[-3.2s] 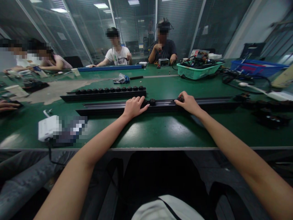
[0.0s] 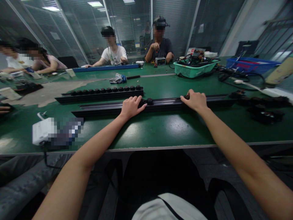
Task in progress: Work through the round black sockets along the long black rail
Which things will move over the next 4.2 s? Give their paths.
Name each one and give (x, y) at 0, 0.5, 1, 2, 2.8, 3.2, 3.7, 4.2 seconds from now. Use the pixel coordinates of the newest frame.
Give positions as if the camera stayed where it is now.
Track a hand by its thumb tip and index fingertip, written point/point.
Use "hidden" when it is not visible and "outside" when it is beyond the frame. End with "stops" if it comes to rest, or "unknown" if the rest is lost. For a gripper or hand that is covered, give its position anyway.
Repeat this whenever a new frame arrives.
round black socket: (187, 97) (191, 96) (192, 95) (193, 95) (194, 96) (193, 96) (192, 96) (195, 95)
right hand: (181, 97)/(187, 97) (185, 96)/(189, 97) (187, 96)/(191, 97) (188, 95)/(193, 97) (189, 95)/(194, 96) (189, 97)/(195, 95) (188, 97)/(192, 96) (189, 97)/(192, 97)

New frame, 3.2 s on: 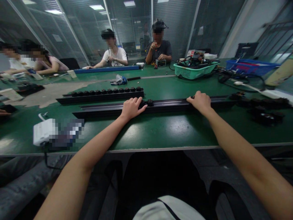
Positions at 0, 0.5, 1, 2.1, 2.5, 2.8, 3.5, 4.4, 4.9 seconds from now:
round black socket: (193, 97) (192, 97) (195, 97) (201, 96) (204, 96) (205, 96) (211, 96) (213, 96) (214, 96)
right hand: (189, 98)/(195, 96) (188, 98)/(192, 97) (189, 98)/(192, 99) (196, 96)/(199, 98) (199, 96)/(202, 98) (200, 96)/(204, 98) (205, 96)/(210, 98) (208, 96)/(213, 97) (208, 95)/(213, 97)

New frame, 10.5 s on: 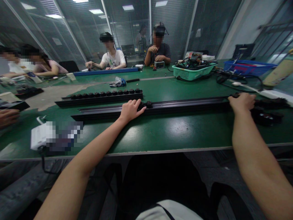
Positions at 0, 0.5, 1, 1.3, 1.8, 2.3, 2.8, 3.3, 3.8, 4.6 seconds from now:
round black socket: (236, 96) (244, 97) hidden hidden hidden hidden hidden hidden hidden hidden
round black socket: (149, 105) (149, 105) (149, 105) (149, 105) (149, 105) (149, 105) (153, 104) (155, 104) (158, 104) (158, 104)
left hand: (145, 107)/(140, 102) (145, 107)/(140, 102) (145, 107)/(140, 102) (145, 107)/(140, 102) (145, 108)/(140, 103) (147, 106)/(144, 100) (148, 108)/(147, 101) stops
right hand: (227, 98)/(235, 96) (235, 99)/(252, 96) (244, 100)/(253, 98) (239, 100)/(250, 102) (176, 101)/(175, 94) (163, 111)/(165, 101) (150, 104)/(161, 104) (154, 104)/(161, 107) (155, 104)/(164, 106) (156, 105)/(152, 104)

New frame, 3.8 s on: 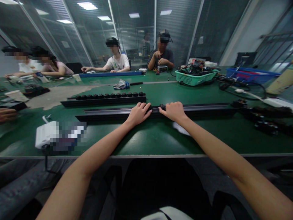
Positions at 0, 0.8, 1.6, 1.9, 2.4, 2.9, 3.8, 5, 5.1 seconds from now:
round black socket: (163, 108) (162, 108) (166, 108) (166, 107) (169, 107) (169, 106) (171, 106) (174, 106) (174, 106)
right hand: (159, 108)/(167, 110) (160, 109)/(156, 108) (162, 106)/(162, 107) (163, 106)/(162, 108) (166, 105)/(165, 107) (165, 107)/(166, 108) (167, 105)/(167, 107) (170, 105)/(169, 107) (170, 105)/(170, 107)

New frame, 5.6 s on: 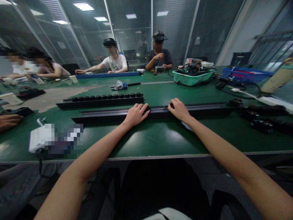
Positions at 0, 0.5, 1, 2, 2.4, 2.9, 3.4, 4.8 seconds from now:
round black socket: (172, 106) (174, 105) (176, 105) (180, 105) (180, 105) (180, 105) (184, 105) (187, 105)
left hand: (149, 112)/(148, 106) (149, 112)/(148, 105) (149, 112)/(148, 105) (148, 112)/(148, 105) (148, 112)/(148, 105) (148, 113)/(150, 105) (151, 117)/(152, 105) (149, 119)/(154, 110)
right hand: (169, 106)/(169, 107) (169, 106)/(173, 106) (172, 106)/(175, 106) (176, 104)/(181, 104) (177, 104)/(182, 104) (178, 104)/(182, 104) (181, 104)/(185, 104) (182, 105)/(187, 103)

